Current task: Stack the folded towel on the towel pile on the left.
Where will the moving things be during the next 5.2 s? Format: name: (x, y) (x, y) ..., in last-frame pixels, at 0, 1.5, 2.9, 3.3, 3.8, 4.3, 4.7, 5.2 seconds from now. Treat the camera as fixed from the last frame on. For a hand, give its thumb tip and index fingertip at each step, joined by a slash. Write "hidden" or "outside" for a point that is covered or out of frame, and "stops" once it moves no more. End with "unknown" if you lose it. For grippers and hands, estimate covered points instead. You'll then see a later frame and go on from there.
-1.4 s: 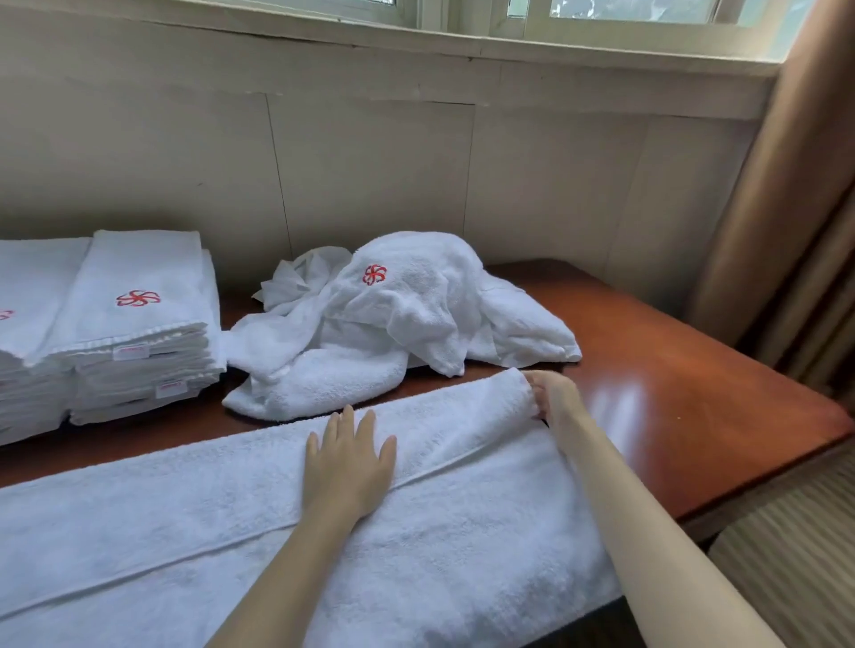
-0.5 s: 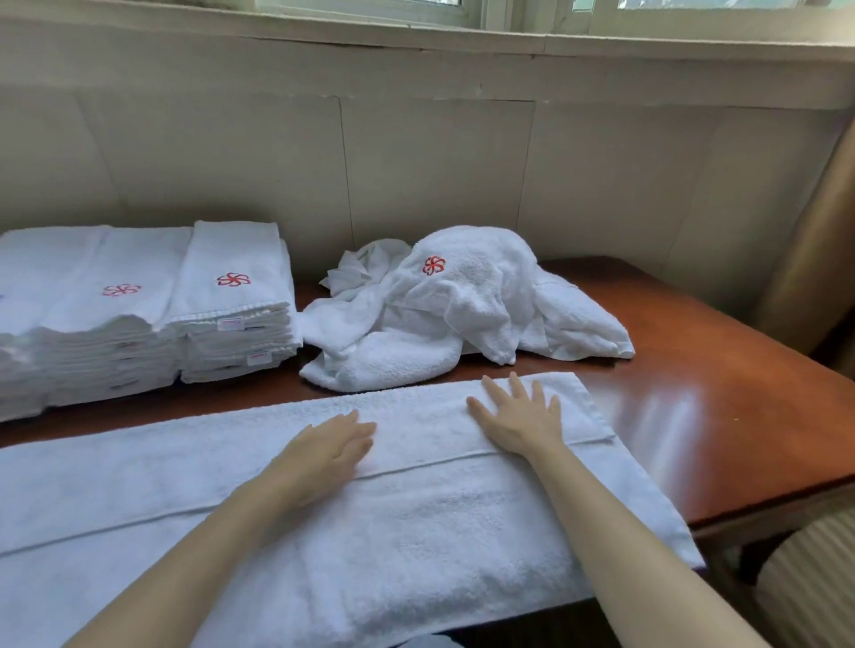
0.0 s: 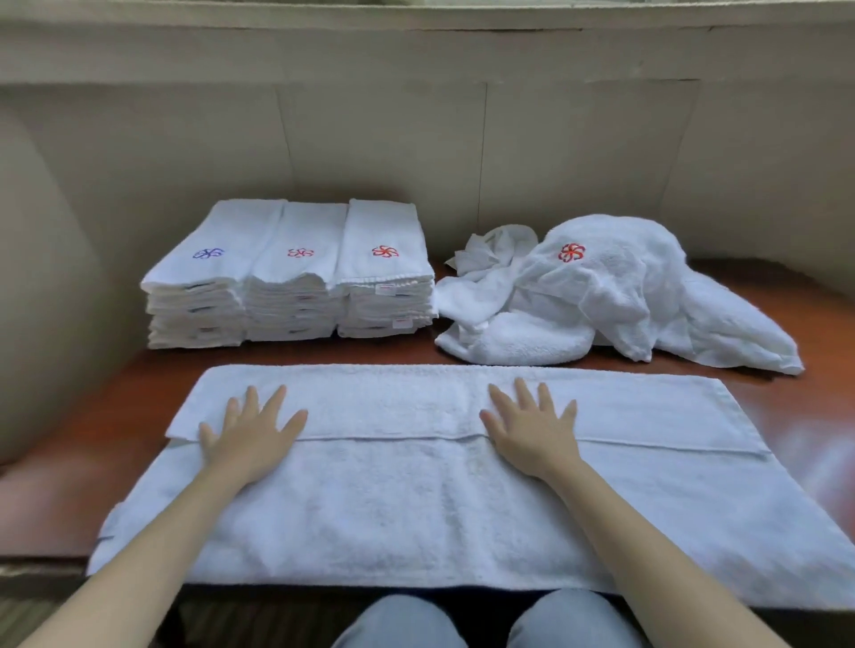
white towel with purple flower logo: (448, 474) (461, 404) (427, 444) (457, 446) (494, 435) (475, 425) (513, 422) (565, 405)
left hand: (301, 412)/(279, 386) (211, 370)/(203, 372) (515, 389)/(518, 401) (505, 396)/(491, 392) (237, 391)/(242, 373) (203, 391)/(156, 404) (374, 404)/(383, 389) (438, 389)/(433, 372)
right hand: (484, 411)/(490, 386) (429, 356)/(438, 357) (786, 459)/(774, 453) (522, 440)/(542, 418) (415, 415)/(404, 392) (389, 396)/(397, 374) (431, 341)/(396, 370) (648, 335)/(650, 350)

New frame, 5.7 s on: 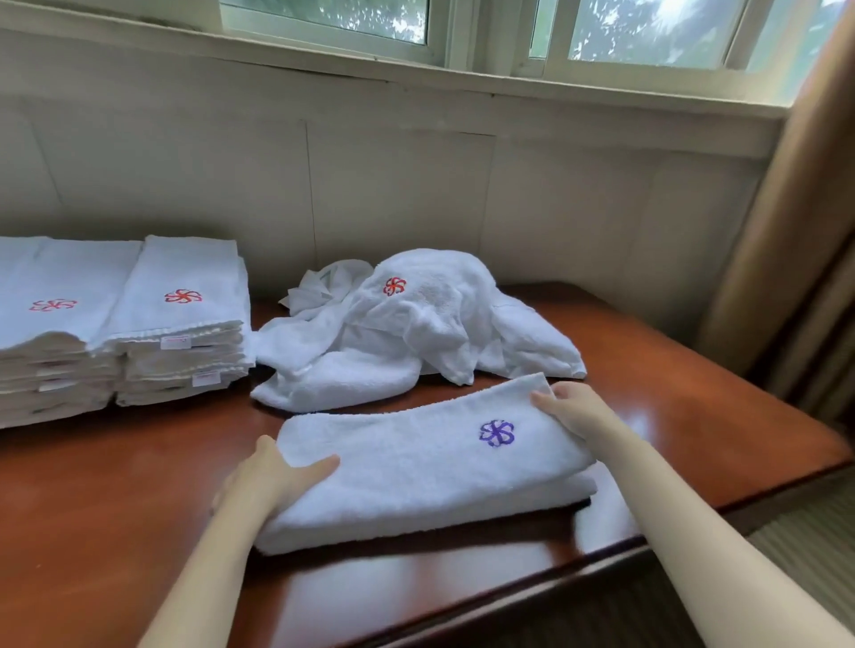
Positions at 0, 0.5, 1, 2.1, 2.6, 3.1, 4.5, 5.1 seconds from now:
white towel with purple flower logo: (427, 465) (430, 466) (423, 464) (332, 514) (248, 475) outside outside outside
left hand: (337, 452)/(263, 447) (302, 462)/(281, 461) (378, 447)/(367, 413) (225, 466)/(179, 438) (95, 429)/(84, 369) outside outside outside
right hand: (532, 398)/(542, 414) (540, 408)/(543, 432) (431, 454)/(434, 418) (322, 460)/(347, 440) (218, 415)/(185, 372) outside (0, 255)/(13, 228) outside

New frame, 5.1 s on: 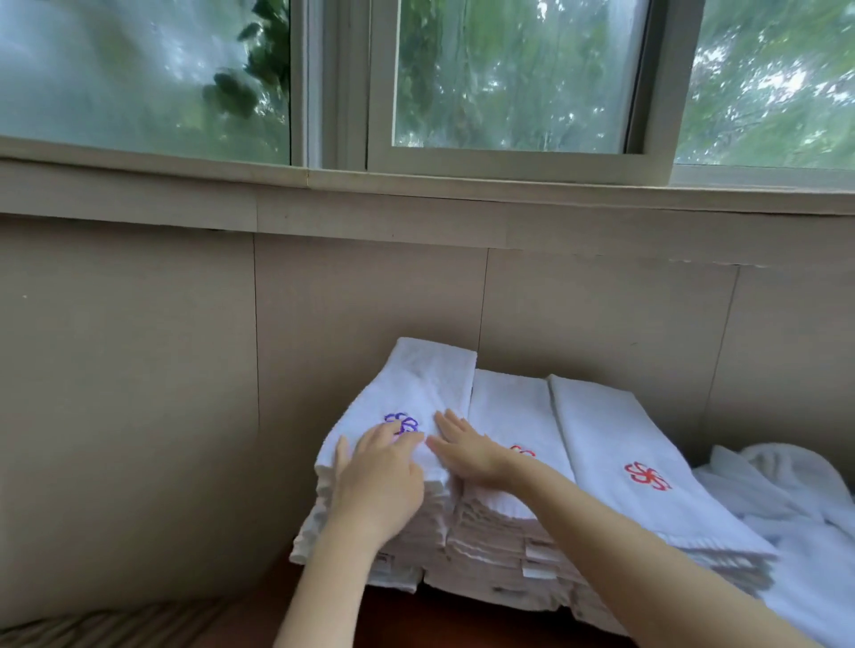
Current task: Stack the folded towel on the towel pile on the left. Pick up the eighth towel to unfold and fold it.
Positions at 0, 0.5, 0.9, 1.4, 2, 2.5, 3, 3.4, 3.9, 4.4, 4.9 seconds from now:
white towel with purple flower logo: (407, 401) (394, 387) stops
left hand: (402, 452)/(423, 417) (462, 560)/(502, 472) outside outside outside outside outside outside outside outside outside
right hand: (430, 436)/(437, 421) (638, 592)/(603, 525) outside outside outside unknown

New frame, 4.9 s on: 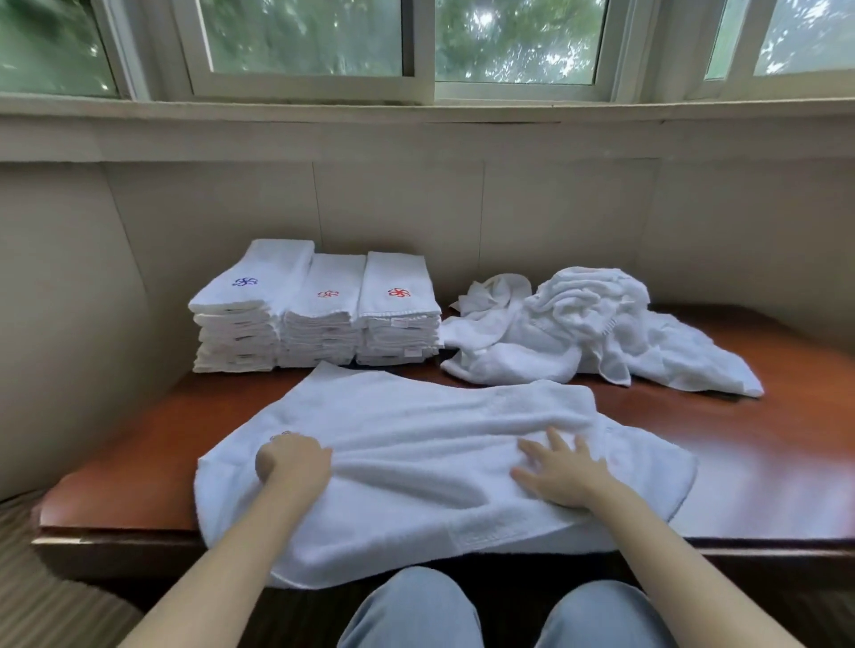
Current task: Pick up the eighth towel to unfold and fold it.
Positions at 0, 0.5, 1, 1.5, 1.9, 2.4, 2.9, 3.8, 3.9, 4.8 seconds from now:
white towel with red flower logo: (434, 468) (443, 471) (444, 484) (436, 464) (422, 456) (442, 461) (445, 474) (454, 462) (450, 468) (440, 475)
left hand: (319, 452)/(308, 447) (458, 428)/(430, 407) (353, 413)/(340, 410) (271, 391)/(273, 370) (230, 356)/(236, 351) (200, 427)/(216, 414) (352, 410)/(371, 404) (556, 387)/(557, 382) (528, 407)/(516, 393) (301, 404)/(285, 388)
right hand: (511, 468)/(516, 439) (589, 456)/(621, 446) (536, 421)/(535, 422) (512, 396)/(511, 392) (522, 348)/(529, 349) (538, 411)/(535, 399) (562, 417)/(559, 392) (669, 420)/(668, 402) (679, 410)/(677, 393) (546, 404)/(550, 397)

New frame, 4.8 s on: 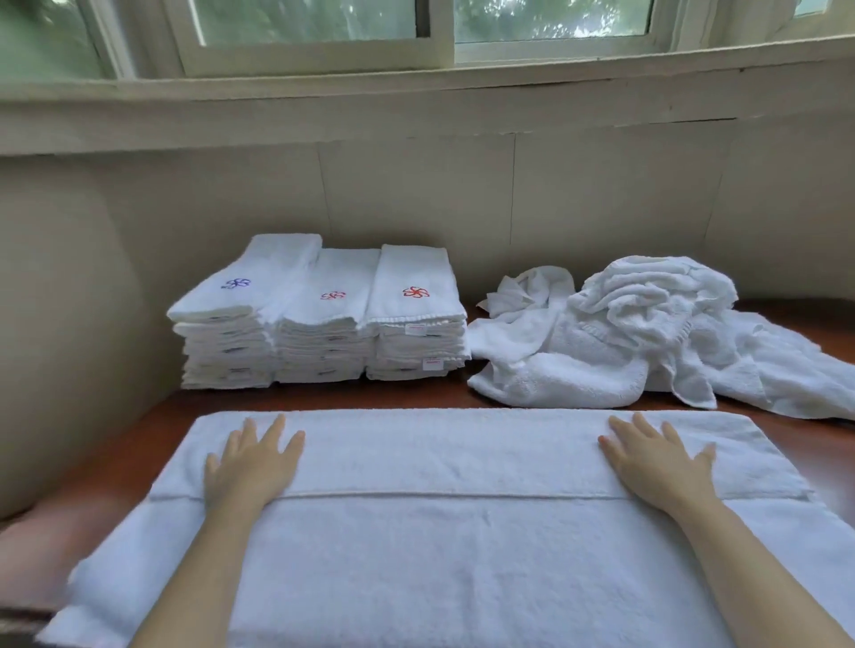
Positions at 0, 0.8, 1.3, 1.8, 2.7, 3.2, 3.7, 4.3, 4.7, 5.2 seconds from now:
white towel with red flower logo: (468, 528) (459, 518) (421, 477) (448, 446) (459, 504) (460, 493) (504, 502) (477, 496) (477, 491) (491, 492)
left hand: (297, 432)/(280, 411) outside/(158, 601) (123, 446)/(125, 467) (198, 411)/(189, 412) (438, 453)/(444, 442) (453, 431)/(448, 430) (328, 431)/(340, 424) (324, 415)/(316, 409) (230, 436)/(237, 414) (222, 452)/(205, 453)
right hand: (605, 436)/(608, 425) outside/(273, 617) (444, 439)/(453, 449) (447, 404)/(467, 405) (788, 484)/(821, 509) (800, 494)/(789, 466) (440, 450)/(446, 448) (440, 464)/(420, 446) (353, 476)/(391, 433) (369, 455)/(378, 445)

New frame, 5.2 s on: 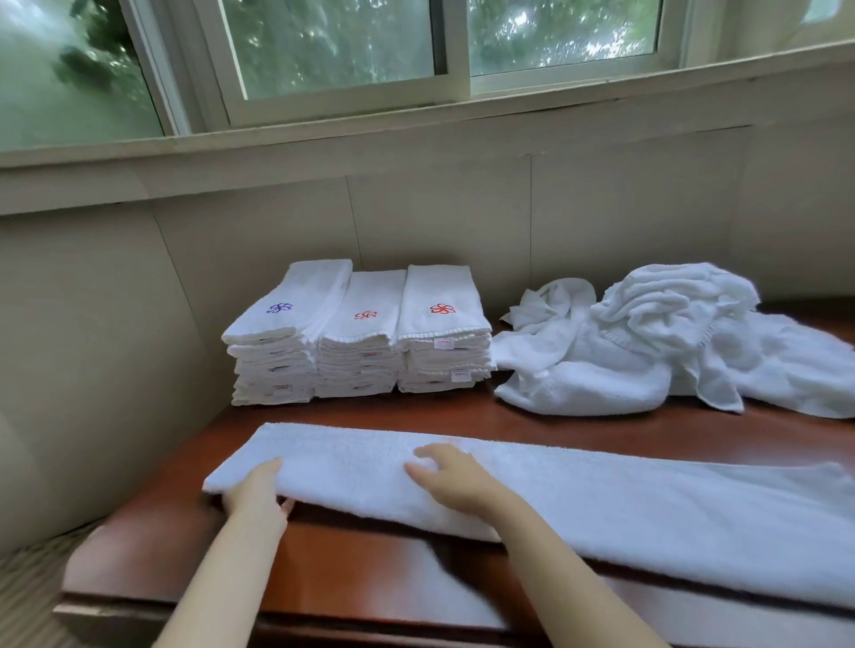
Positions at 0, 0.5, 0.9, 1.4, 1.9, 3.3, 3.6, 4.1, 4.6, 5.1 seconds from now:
white towel with red flower logo: (521, 494) (616, 508) (639, 484) (682, 511) (657, 513) (583, 521) (583, 536) (516, 520) (366, 261) (371, 297)
left hand: (275, 460)/(259, 461) (466, 441)/(470, 406) (541, 458)/(537, 426) (536, 472)/(516, 433) (531, 466)/(527, 436) (465, 430)/(424, 425) (511, 453)/(448, 421) (459, 458)/(462, 394) (340, 252)/(343, 265) (331, 319)/(339, 297)
right hand: (406, 460)/(413, 451) (560, 415)/(564, 431) (782, 439)/(780, 438) outside outside (621, 492)/(648, 499) (574, 464)/(573, 439) (543, 472)/(512, 416) (393, 241)/(395, 214) (397, 294)/(393, 276)

